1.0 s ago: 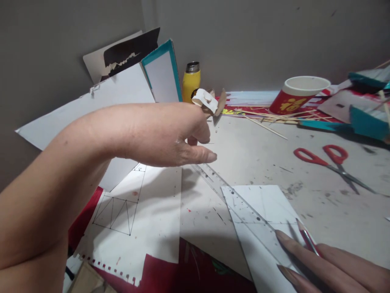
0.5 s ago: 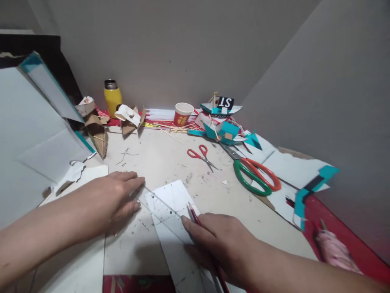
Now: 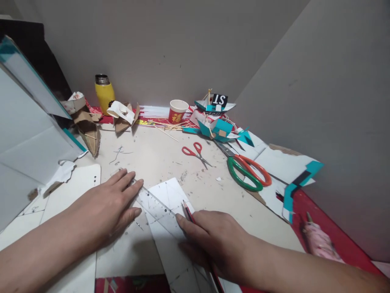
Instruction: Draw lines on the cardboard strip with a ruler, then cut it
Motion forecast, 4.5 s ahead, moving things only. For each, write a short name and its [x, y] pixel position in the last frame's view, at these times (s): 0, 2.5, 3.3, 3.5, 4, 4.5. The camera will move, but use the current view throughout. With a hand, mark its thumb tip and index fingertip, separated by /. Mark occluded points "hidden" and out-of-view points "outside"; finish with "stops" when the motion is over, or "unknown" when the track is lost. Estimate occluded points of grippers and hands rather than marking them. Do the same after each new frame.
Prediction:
clear plastic ruler: [163, 216] hidden hidden hidden [68, 178] [133, 209]
red and black pencil: [203, 247] hidden [201, 228] [202, 228] [203, 229] [206, 206]

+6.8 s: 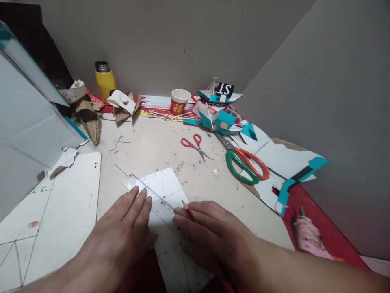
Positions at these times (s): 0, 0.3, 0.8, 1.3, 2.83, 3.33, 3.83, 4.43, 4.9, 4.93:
clear plastic ruler: [160, 208] [159, 207] [161, 208] [162, 207] [165, 213] [166, 213] [164, 218] [162, 209] stops
red and black pencil: [194, 218] [189, 217] [191, 219] [190, 219] hidden hidden [188, 226] [205, 268] [208, 265] [208, 264]
left hand: [148, 226]/[150, 202] [149, 232]/[151, 202] [152, 231]/[152, 199] [157, 234]/[152, 199] [165, 248]/[158, 204] [182, 249]/[158, 202] [178, 253]/[157, 204] [128, 190]/[139, 172] [128, 189]/[141, 176] [127, 189]/[140, 175]

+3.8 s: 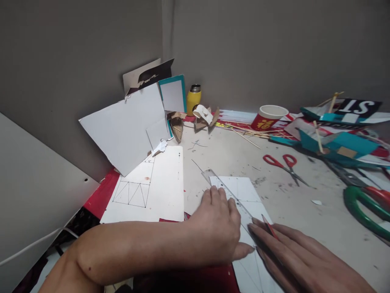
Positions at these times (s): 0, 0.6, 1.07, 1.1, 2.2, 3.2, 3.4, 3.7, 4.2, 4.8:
clear plastic ruler: [240, 213] [241, 204] [241, 203] [241, 203] [264, 191] [243, 161] [249, 170] [249, 175] [257, 183] [258, 186]
red and black pencil: [272, 232] [295, 278] [302, 275] [302, 275] outside [389, 140] [329, 143] [279, 176] [290, 191] [292, 192]
left hand: [254, 248]/[234, 199] [207, 176]/[217, 167] [208, 175]/[219, 170] [207, 175]/[219, 169] [230, 172]/[221, 174] [234, 178]/[222, 178] [229, 177]/[221, 178] [230, 174]/[226, 175] [225, 180]/[221, 182] [225, 183]/[225, 186]
right hand: [269, 256]/[249, 229] [273, 242]/[253, 222] [272, 242]/[252, 222] [272, 242]/[253, 221] [313, 203]/[284, 198] [321, 117]/[293, 118] [293, 121]/[263, 126] [256, 151]/[247, 156] [264, 170]/[261, 175] [265, 172]/[260, 176]

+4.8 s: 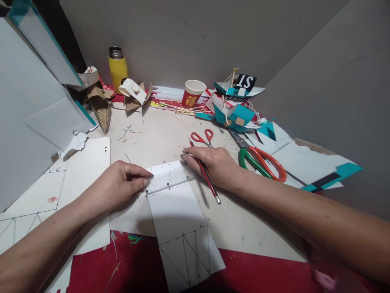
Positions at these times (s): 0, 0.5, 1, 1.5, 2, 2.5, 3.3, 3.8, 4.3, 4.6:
clear plastic ruler: [180, 173] [181, 175] [181, 175] [181, 175] [183, 175] [182, 177] [181, 177] [179, 178] [178, 177] [173, 169]
red and black pencil: [205, 172] [204, 171] [202, 172] [201, 172] [208, 177] [211, 206] [210, 194] [212, 197] [210, 202] [208, 200]
right hand: [185, 157]/[184, 160] [187, 158]/[183, 158] [188, 158]/[185, 161] [188, 159]/[185, 160] [190, 164]/[180, 158] [172, 198]/[165, 195] [170, 196]/[168, 196] [172, 196]/[172, 199] [168, 198]/[168, 200] [167, 197]/[167, 200]

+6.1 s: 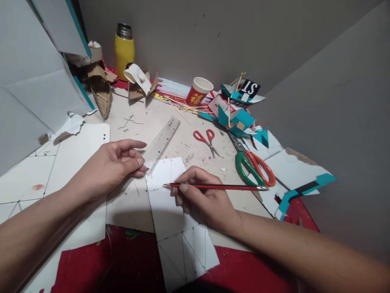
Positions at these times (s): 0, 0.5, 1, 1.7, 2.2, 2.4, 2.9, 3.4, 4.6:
clear plastic ruler: [160, 145] [181, 157] [188, 168] [187, 172] [187, 171] [185, 149] [180, 147] [161, 152] [167, 151]
red and black pencil: [216, 186] [270, 180] [265, 184] [269, 187] [267, 193] [296, 186] [226, 134] [215, 146] [213, 147]
left hand: [147, 159]/[147, 147] [154, 174]/[154, 167] [156, 176]/[154, 174] [156, 176]/[154, 175] [157, 175]/[155, 173] [157, 165]/[150, 160] [165, 177]/[152, 169] [160, 168]/[148, 164] [160, 166]/[156, 166]
right hand: [175, 185]/[179, 186] [214, 170]/[216, 173] [215, 176]/[217, 179] [215, 180]/[218, 182] [216, 179]/[208, 180] [248, 147]/[231, 145] [189, 128]/[194, 125] [187, 131]/[187, 128] [190, 133]/[188, 132]

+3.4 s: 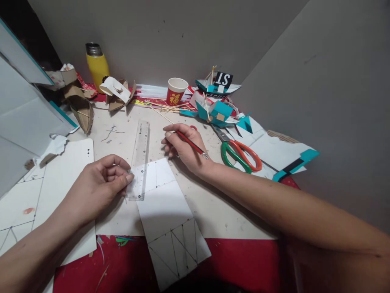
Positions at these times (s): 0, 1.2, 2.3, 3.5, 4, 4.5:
left hand: [138, 175]/[129, 172] [141, 173]/[139, 173] [140, 173]/[139, 177] [146, 180]/[147, 168] [146, 192]/[146, 168] [140, 188]/[145, 170]

